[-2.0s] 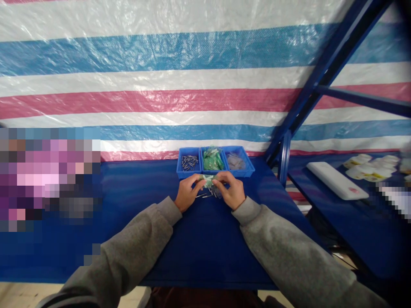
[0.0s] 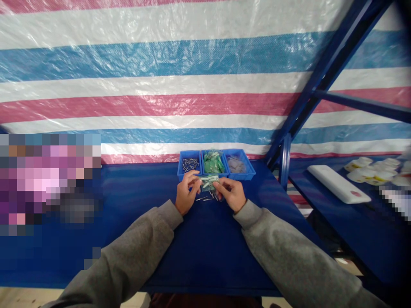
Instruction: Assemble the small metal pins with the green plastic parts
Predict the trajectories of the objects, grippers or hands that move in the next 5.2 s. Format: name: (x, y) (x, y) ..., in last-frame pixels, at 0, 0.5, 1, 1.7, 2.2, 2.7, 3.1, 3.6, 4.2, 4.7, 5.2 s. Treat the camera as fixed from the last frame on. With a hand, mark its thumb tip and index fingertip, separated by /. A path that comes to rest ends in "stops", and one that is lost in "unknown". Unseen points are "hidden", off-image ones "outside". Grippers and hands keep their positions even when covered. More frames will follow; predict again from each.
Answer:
small bag of green plastic parts: (208, 183) (215, 172) (220, 163) (213, 158) stops
small clear plastic bag: (219, 196) (219, 196) (219, 196) (219, 195) (217, 194) (216, 194) (216, 192) (217, 191) (217, 188) (212, 187) (211, 186)
left hand: (201, 183)/(200, 174) (201, 181)/(201, 179) (201, 181)/(203, 181) (202, 183)/(205, 182) (203, 183)/(205, 183) (202, 182)/(204, 182) (196, 179)/(197, 177) (197, 179)/(197, 178) (203, 182)/(204, 177) (205, 183)/(207, 183) (206, 184)/(207, 183)
right hand: (216, 184)/(218, 193) (223, 175)/(221, 179) (227, 168)/(226, 170) (224, 205)/(225, 197) (222, 200)/(223, 199) (219, 203)/(220, 194) (204, 203)/(202, 197) (205, 195)/(204, 195) (218, 178)/(217, 179) (216, 180)/(216, 182) (216, 181)/(214, 183)

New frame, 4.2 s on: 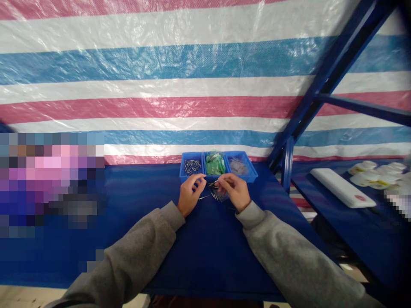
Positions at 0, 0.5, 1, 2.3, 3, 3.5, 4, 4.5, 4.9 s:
small clear plastic bag: (220, 190) (214, 189) (213, 189) (210, 190) (209, 189) (208, 190) (209, 188) stops
left hand: (206, 184)/(207, 179) (207, 185)/(209, 185) (208, 186)/(209, 185) (204, 184)/(206, 185) (207, 186)/(206, 183) (206, 185)/(204, 194) (203, 184)/(206, 182) stops
right hand: (220, 180)/(219, 181) (218, 182)/(218, 184) (218, 183)/(216, 185) (217, 185)/(213, 185) (214, 189)/(210, 191) (213, 189)/(212, 191) (215, 186)/(214, 193) (218, 184)/(216, 191) (217, 185)/(213, 186)

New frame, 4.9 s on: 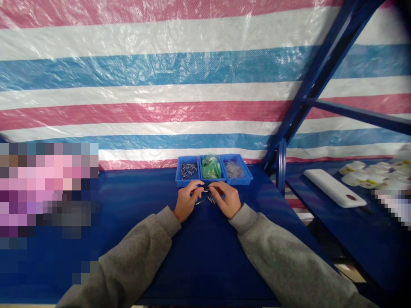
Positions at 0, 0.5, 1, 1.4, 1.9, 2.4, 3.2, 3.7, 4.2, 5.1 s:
left hand: (202, 189)/(204, 185) (205, 191)/(205, 189) (205, 191)/(205, 194) (203, 191)/(202, 198) (204, 191)/(202, 194) (205, 192)/(204, 194) (202, 189)/(201, 199) (204, 190)/(204, 192) stops
right hand: (213, 189)/(209, 190) (211, 191)/(208, 194) (211, 191)/(210, 197) (211, 191)/(209, 194) (211, 190)/(214, 202) (213, 188)/(214, 198) (208, 193)/(206, 196) (210, 191)/(211, 201) (208, 193)/(210, 201) (211, 190)/(213, 201)

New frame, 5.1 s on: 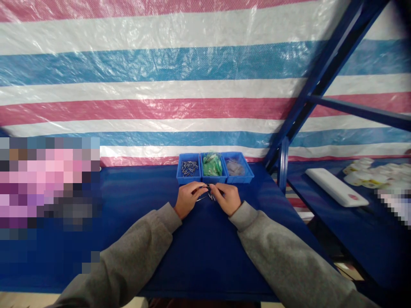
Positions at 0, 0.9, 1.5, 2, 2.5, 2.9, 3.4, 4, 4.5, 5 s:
left hand: (206, 189)/(207, 189) (205, 189)/(207, 184) (204, 187)/(201, 198) (206, 188)/(205, 193) (205, 188)/(204, 190) (204, 187)/(204, 188) (204, 189)/(203, 186) (205, 188)/(204, 191) (204, 187)/(207, 185) (202, 185)/(206, 184)
right hand: (212, 187)/(214, 198) (211, 189)/(207, 189) (210, 190)/(207, 193) (213, 186)/(211, 192) (212, 188)/(214, 200) (213, 186)/(214, 197) (209, 191)/(207, 194) (209, 189)/(209, 195) (213, 186)/(210, 189) (213, 186)/(210, 189)

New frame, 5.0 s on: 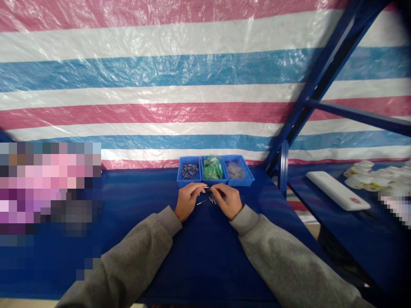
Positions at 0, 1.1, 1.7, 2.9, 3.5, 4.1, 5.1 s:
left hand: (202, 188)/(207, 187) (205, 190)/(205, 194) (205, 189)/(204, 196) (205, 191)/(204, 194) (206, 191)/(205, 196) (206, 191)/(206, 192) (206, 191)/(209, 192)

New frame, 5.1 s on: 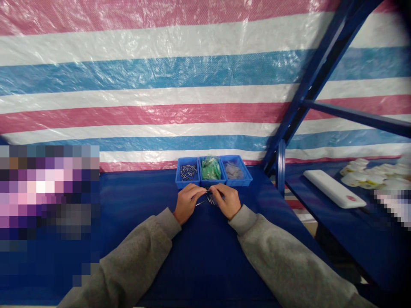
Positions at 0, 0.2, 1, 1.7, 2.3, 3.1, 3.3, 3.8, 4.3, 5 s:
right hand: (213, 189)/(209, 192) (212, 190)/(208, 191) (209, 192)/(210, 201) (210, 192)/(209, 195) (209, 193)/(208, 194) (214, 188)/(210, 192) (215, 187)/(211, 188) (213, 189)/(210, 193) (210, 192)/(207, 194) (209, 194)/(208, 196)

